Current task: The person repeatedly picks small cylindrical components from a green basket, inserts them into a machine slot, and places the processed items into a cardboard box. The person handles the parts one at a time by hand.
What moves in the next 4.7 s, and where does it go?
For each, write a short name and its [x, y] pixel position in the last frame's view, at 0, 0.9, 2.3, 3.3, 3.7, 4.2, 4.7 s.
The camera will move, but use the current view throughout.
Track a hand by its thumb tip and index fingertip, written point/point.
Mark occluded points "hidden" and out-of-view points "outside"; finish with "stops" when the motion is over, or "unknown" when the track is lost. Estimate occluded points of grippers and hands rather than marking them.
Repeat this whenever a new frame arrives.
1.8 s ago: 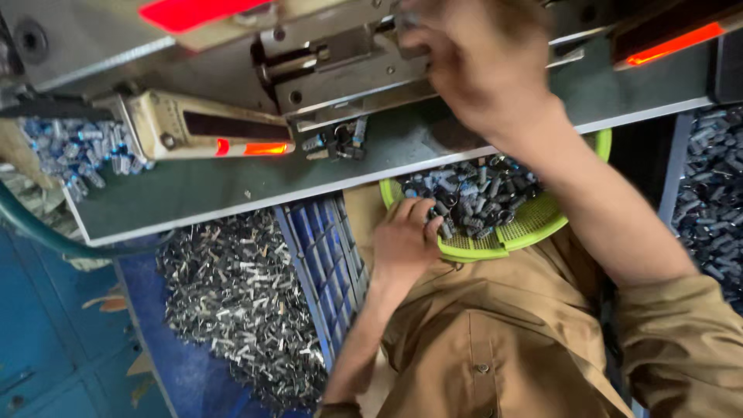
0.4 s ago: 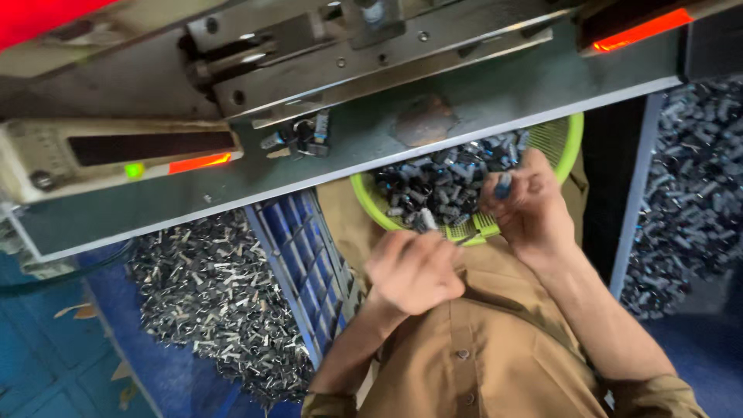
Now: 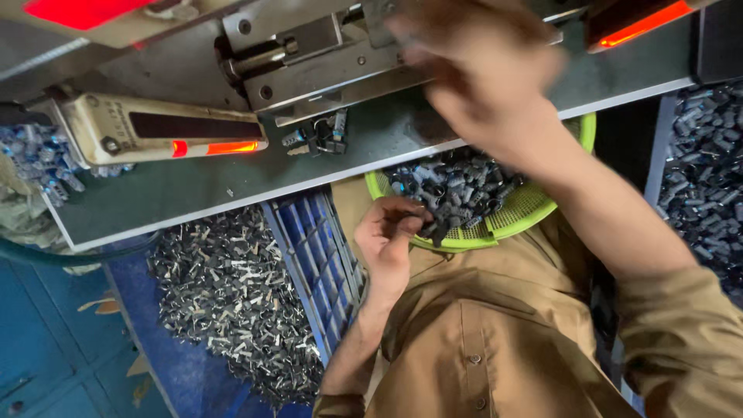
grey lock cylinder with blue cap: [466, 142] [373, 29] hidden hidden hidden hidden hidden
grey lock cylinder with blue cap: hidden [432, 214] [390, 36] [387, 25] hidden hidden hidden
grey lock cylinder with blue cap: hidden hidden hidden [467, 168] [365, 18] [370, 24] [375, 29]
bunch of black-headed keys: [432, 229] [411, 219] [413, 233] [390, 222] [390, 238] [410, 235] [412, 227]
left hand: [411, 219]/[408, 208] [426, 233]/[403, 210] [399, 236]/[409, 254] [399, 218]/[394, 207] [355, 247]/[391, 245] [371, 254]/[385, 265] [417, 227]/[414, 207]
right hand: [435, 55]/[428, 55] [438, 208]/[434, 194] [404, 38]/[381, 38] [468, 162]/[480, 159] [384, 18]/[363, 12] [428, 78]/[386, 72] [450, 215]/[438, 201]

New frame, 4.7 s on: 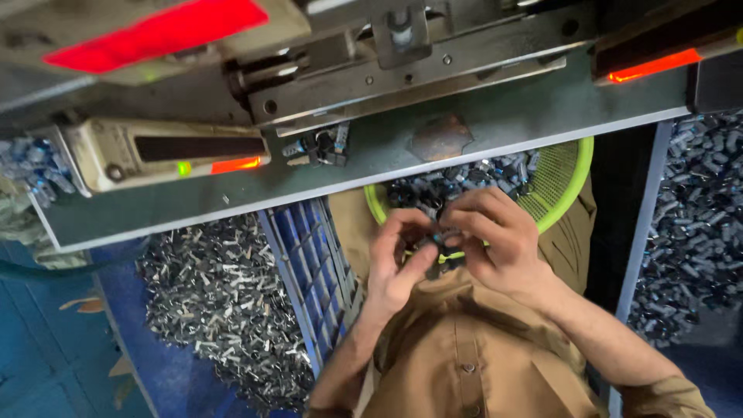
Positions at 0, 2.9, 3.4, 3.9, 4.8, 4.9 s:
grey lock cylinder with blue cap: hidden hidden [429, 237] [446, 223] [412, 14] [417, 6]
bunch of black-headed keys: hidden hidden [410, 248] [414, 243] [390, 281] [388, 278]
left hand: [433, 248]/[430, 226] [428, 203]/[422, 181] [397, 263]/[406, 240] [435, 238]/[424, 224] [335, 267]/[384, 270] [351, 269]/[385, 269]
right hand: [466, 235]/[456, 221] [352, 58]/outside [433, 225]/[426, 203] [458, 217]/[465, 211] [435, 7]/[434, 11] [425, 17]/[421, 19]

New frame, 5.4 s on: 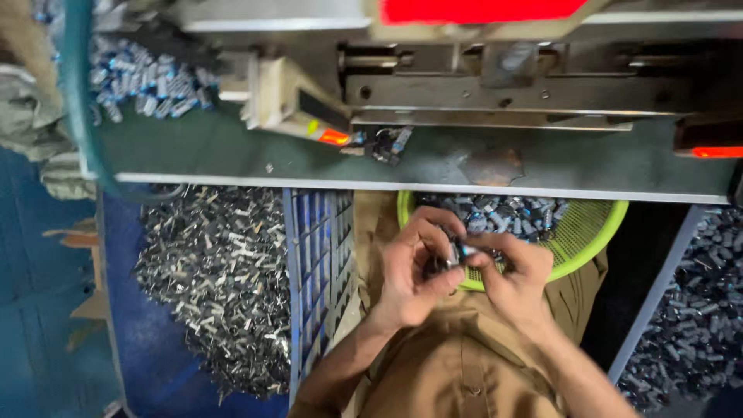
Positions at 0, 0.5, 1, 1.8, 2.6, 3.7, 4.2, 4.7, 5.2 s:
grey lock cylinder with blue cap: [468, 250] [481, 251] [539, 67] hidden hidden hidden hidden hidden hidden
grey lock cylinder with blue cap: hidden hidden hidden [493, 246] [508, 229] hidden hidden hidden hidden
grey lock cylinder with blue cap: hidden hidden hidden hidden hidden hidden [587, 349] [493, 280] [484, 256]
bunch of black-headed keys: [443, 260] [449, 260] [462, 258] [477, 256] hidden hidden hidden hidden hidden
left hand: [459, 277]/[444, 259] [452, 280]/[467, 261] [456, 275]/[457, 258] [471, 239]/[476, 225] [417, 267]/[427, 260] unknown
right hand: [485, 249]/[482, 240] [485, 248]/[505, 241] [559, 83]/[557, 94] [505, 245]/[500, 235] [508, 232]/[531, 223] [574, 68]/[556, 65] [586, 274]/[566, 253] [486, 284]/[502, 257] [504, 259]/[508, 245]

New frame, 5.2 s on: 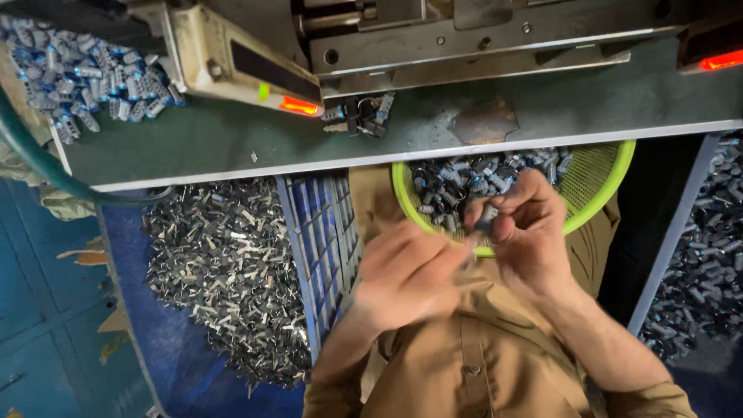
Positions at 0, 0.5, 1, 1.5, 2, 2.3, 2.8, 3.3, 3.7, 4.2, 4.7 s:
grey lock cylinder with blue cap: [485, 217] [475, 150] [465, 81] [455, 10] hidden hidden hidden hidden hidden hidden hidden
grey lock cylinder with blue cap: hidden hidden hidden hidden [486, 208] [515, 174] outside outside outside hidden hidden
grey lock cylinder with blue cap: hidden hidden hidden hidden hidden hidden hidden [479, 218] [471, 207] [461, 196] outside
bunch of black-headed keys: hidden hidden hidden hidden [452, 221] [439, 226] [419, 226] [449, 235] [443, 213] [432, 243] hidden
left hand: [458, 268]/[457, 246] outside [531, 279]/[531, 267] [442, 196]/[441, 177] [473, 219]/[471, 209] [444, 225]/[447, 215] [443, 217]/[456, 225] [455, 240]/[443, 231] [459, 219]/[453, 204] [421, 242]/[427, 230] [317, 214]/[346, 206]

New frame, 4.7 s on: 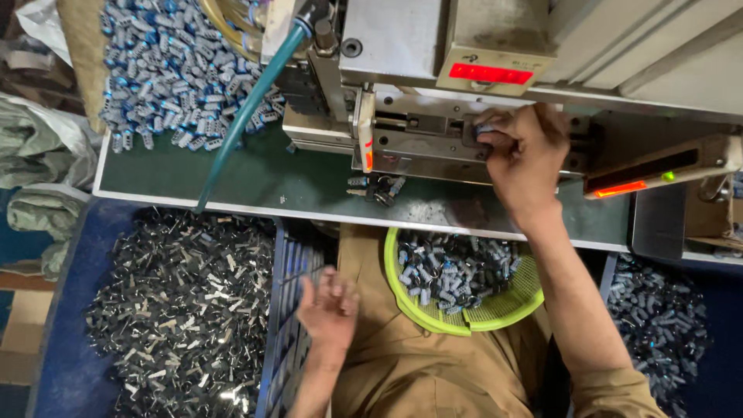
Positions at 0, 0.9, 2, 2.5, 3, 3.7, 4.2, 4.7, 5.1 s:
grey lock cylinder with blue cap: hidden hidden [483, 252] [492, 131] [488, 140] hidden hidden hidden hidden
grey lock cylinder with blue cap: hidden hidden hidden hidden [447, 299] [493, 252] [479, 140] stops
bunch of black-headed keys: hidden hidden [422, 286] [428, 305] [425, 290] hidden hidden hidden hidden
left hand: [301, 276]/[330, 273] [420, 266]/[423, 264] [424, 288]/[422, 284] [413, 296]/[439, 307] [439, 295]/[430, 279] [278, 329]/[311, 306] [418, 296]/[422, 294] [411, 276]/[418, 278] [429, 288]/[422, 281]
right hand: [496, 127]/[501, 126] [435, 246]/[442, 227] [482, 244]/[497, 244] [489, 129]/[490, 127] [447, 295]/[451, 290] [487, 247]/[513, 239] [511, 164]/[496, 166] [415, 240]/[423, 237] [454, 295]/[448, 285]

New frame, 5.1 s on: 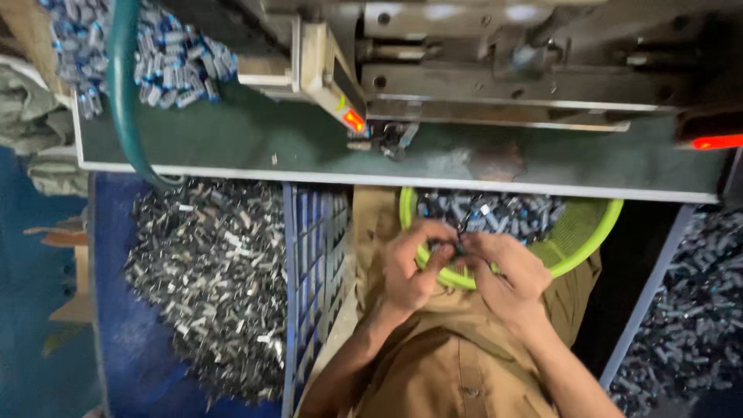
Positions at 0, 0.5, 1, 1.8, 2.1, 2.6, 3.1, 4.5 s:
grey lock cylinder with blue cap: [461, 247] [477, 243] [535, 205] outside hidden hidden hidden hidden
bunch of black-headed keys: [441, 246] [447, 262] hidden hidden hidden hidden hidden hidden
left hand: [450, 248]/[443, 238] [458, 263]/[453, 253] [393, 281]/[382, 257] [431, 258]/[447, 237] [424, 249]/[439, 236] [428, 258]/[433, 249] [444, 258]/[451, 238] [431, 257]/[432, 249]
right hand: [480, 251]/[473, 242] [475, 239]/[501, 235] [538, 214]/[545, 192] outside [693, 225]/[694, 245] [468, 254]/[472, 234] [478, 261]/[468, 241] [544, 199]/[580, 190]

